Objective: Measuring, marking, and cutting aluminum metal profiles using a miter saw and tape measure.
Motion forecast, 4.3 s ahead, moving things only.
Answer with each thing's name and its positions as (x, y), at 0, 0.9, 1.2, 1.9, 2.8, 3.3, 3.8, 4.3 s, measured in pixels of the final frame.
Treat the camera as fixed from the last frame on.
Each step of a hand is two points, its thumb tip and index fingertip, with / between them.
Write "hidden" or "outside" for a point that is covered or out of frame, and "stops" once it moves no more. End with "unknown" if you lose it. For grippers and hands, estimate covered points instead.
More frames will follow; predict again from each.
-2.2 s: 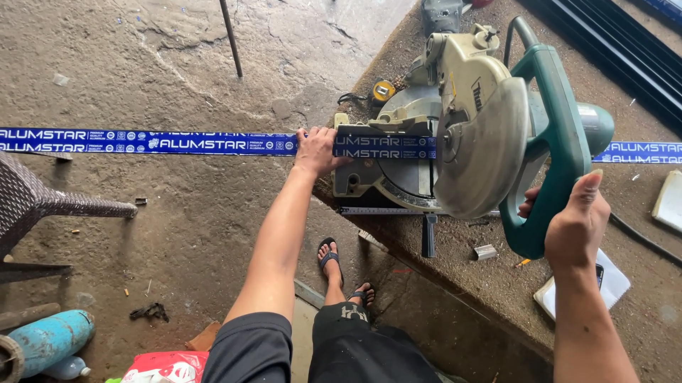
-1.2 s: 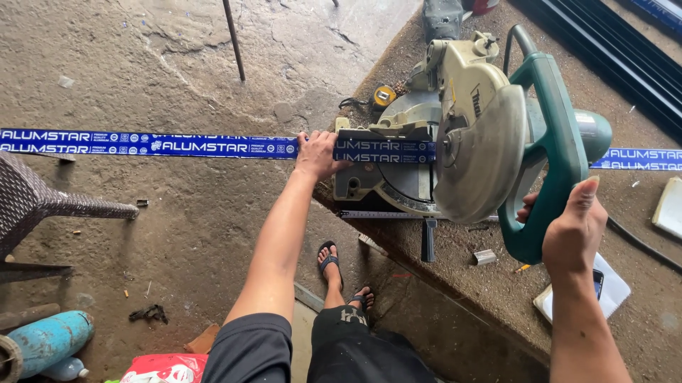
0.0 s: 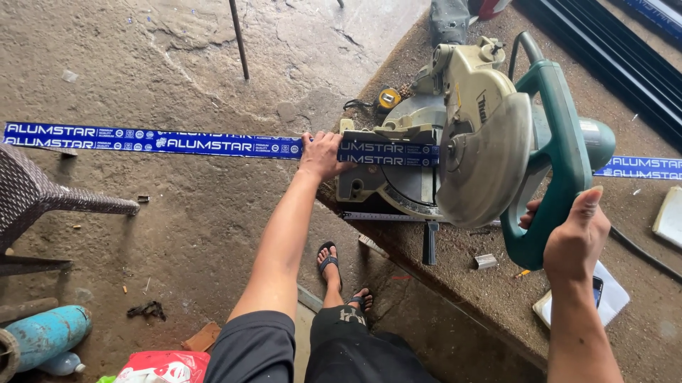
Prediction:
miter saw with teal handle: (514, 151) (504, 161) (510, 159) (557, 77) stops
long blue-wrapped aluminum profile: (222, 145) (232, 145) (230, 148) (335, 281) (577, 362) (602, 366) (631, 370) (663, 376)
long blue-wrapped aluminum profile: (636, 167) (636, 167) (636, 167) (636, 167) (628, 172) (589, 180) (515, 189) (433, 174)
black and red tape measure: hidden (560, 238) (560, 238) (560, 238) (560, 238) (560, 238) (560, 238) (548, 228)
left hand: (358, 165)/(342, 142) (353, 166)/(339, 141) (352, 166)/(338, 141) (438, 297)/(411, 277) (535, 209)/(545, 192) (510, 196)/(509, 171) (350, 199)/(355, 172) (277, 170)/(272, 133)
right hand: (600, 189)/(539, 202) (564, 214)/(518, 214) (575, 206)/(528, 209) (548, 344)/(510, 345) (677, 321)/(675, 339) unknown

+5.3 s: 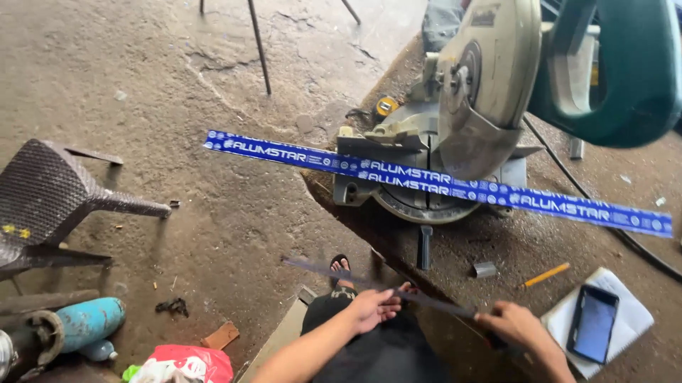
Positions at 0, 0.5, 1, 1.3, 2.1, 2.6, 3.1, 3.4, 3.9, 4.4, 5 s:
long blue-wrapped aluminum profile: (432, 182) (407, 177) (416, 180) (426, 184) (324, 165) (342, 167) (329, 170) (322, 177) (314, 172) (305, 171) (284, 172)
black and red tape measure: (499, 338) (543, 284) (584, 235) (567, 220) (536, 208) (519, 201) (523, 198) (525, 196) (528, 191) (537, 192) (519, 194)
left hand: (391, 290)/(393, 294) (299, 164)/(307, 171) (338, 184)/(328, 149) (315, 185)/(316, 161) (334, 169)/(349, 165) (368, 167)/(360, 165) (377, 175)/(375, 157) (369, 184)/(384, 167) (390, 178)/(408, 169) (381, 185)/(399, 173) (405, 188)/(420, 174)

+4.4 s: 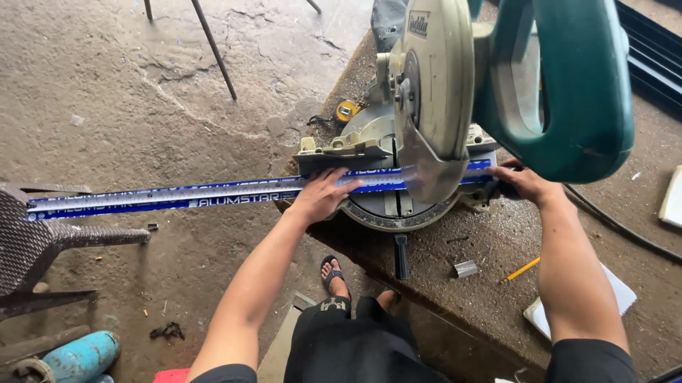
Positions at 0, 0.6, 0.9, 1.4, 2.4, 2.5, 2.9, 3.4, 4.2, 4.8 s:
long blue-wrapped aluminum profile: (266, 190) (243, 194) (234, 192) (234, 195) (231, 195) (232, 196) (234, 196) (235, 197) stops
black and red tape measure: (508, 185) (490, 190) (489, 183) (492, 190) stops
left hand: (347, 196)/(364, 181) (373, 195)/(387, 179) (368, 196)/(381, 180) stops
right hand: (489, 167)/(497, 170) (467, 178)/(469, 178) (472, 175)/(481, 164) (458, 235)/(461, 225) (424, 197)/(421, 198) (423, 196)/(420, 194) (422, 193)/(419, 188) (416, 191)/(413, 185) (411, 187)/(416, 186) (419, 176)/(419, 170)

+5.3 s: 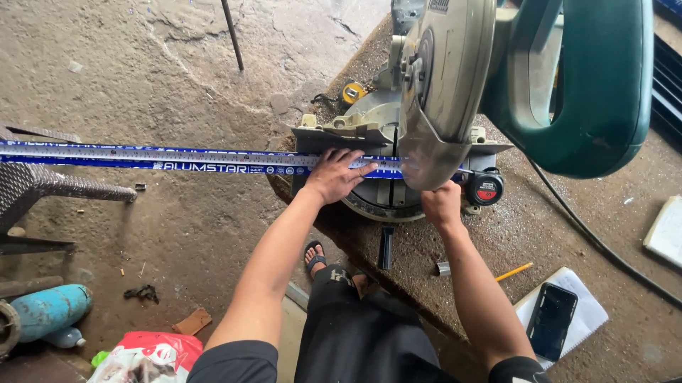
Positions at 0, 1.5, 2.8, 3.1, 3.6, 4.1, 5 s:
miter saw with teal handle: (497, 85) (497, 85) (497, 85) (497, 85) (497, 85) (497, 85) (436, 155)
long blue-wrapped aluminum profile: (226, 162) (223, 160) (208, 148) (211, 149) (207, 140) (203, 142) (185, 142)
black and red tape measure: (485, 189) (485, 189) (433, 285) (453, 291) (487, 265) (451, 259) (451, 259)
left hand: (361, 182)/(376, 167) (360, 180)/(376, 164) (322, 162)/(332, 160) (316, 165)/(321, 153) (296, 155)/(323, 150) (290, 156)/(320, 152) (288, 157)/(324, 153)
right hand: (422, 188)/(420, 182) (465, 199)/(482, 192) (418, 302)/(436, 277) (440, 306)/(449, 281) (479, 269)/(488, 258) (532, 204)/(566, 214) (501, 192)/(453, 189)

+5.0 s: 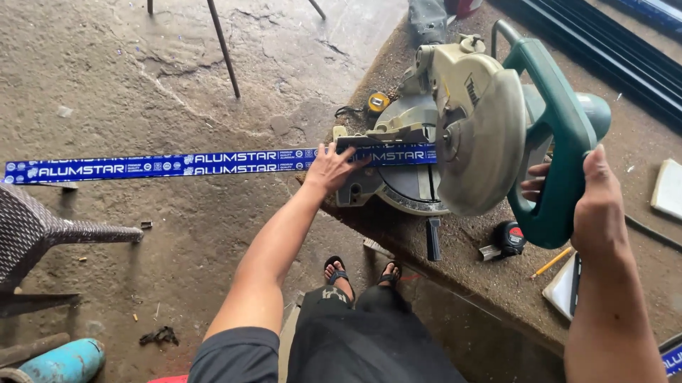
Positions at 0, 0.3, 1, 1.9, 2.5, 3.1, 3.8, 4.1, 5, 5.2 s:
miter saw with teal handle: (511, 136) (509, 137) (503, 141) (501, 144) (502, 144) (502, 142) (500, 145) (498, 147) (523, 118) (541, 78)
long blue-wrapped aluminum profile: (240, 163) (240, 163) (233, 160) (232, 162) (230, 162) (227, 163) (224, 161) (221, 163) (231, 158) (229, 166)
right hand: (605, 151)/(544, 160) (593, 149)/(550, 159) (578, 167)/(539, 174) (576, 168)/(538, 176) (577, 169)/(537, 178) (577, 170)/(539, 177) (569, 176)/(534, 190) (564, 183)/(529, 194) (598, 114)/(587, 123) (657, 15)/(642, 37)

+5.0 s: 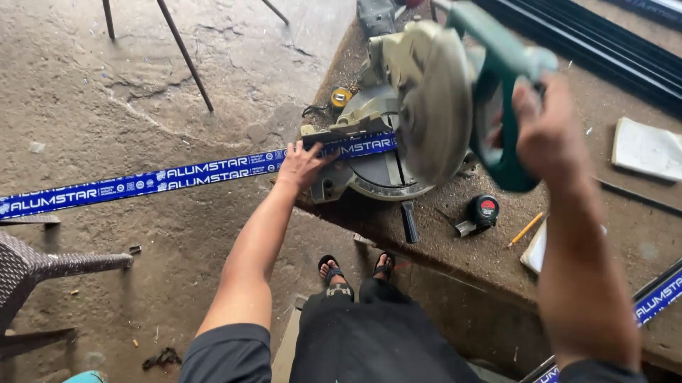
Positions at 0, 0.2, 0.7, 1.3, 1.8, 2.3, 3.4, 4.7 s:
miter saw with teal handle: (464, 101) (475, 63) (475, 48) (475, 48) (475, 48) (475, 48) (475, 48) hidden
long blue-wrapped aluminum profile: (652, 301) (652, 301) (652, 301) (652, 301) (652, 301) outside outside hidden
long blue-wrapped aluminum profile: (202, 173) (202, 181) (230, 234) (308, 265) (355, 274) (572, 232) outside outside
short blue aluminum offcut: hidden hidden hidden (511, 174) (521, 150) (521, 150) (521, 150) hidden
left hand: (312, 165)/(340, 156) (310, 167)/(340, 157) (302, 213)/(331, 199) (334, 262)/(347, 241) (389, 279)/(407, 262) (571, 239)/(589, 214) outside outside
right hand: (520, 89)/(515, 98) outside/(550, 15) (484, 133)/(485, 131) (525, 181)/(533, 194) (564, 339)/(619, 379) (495, 351)/(511, 355) outside outside

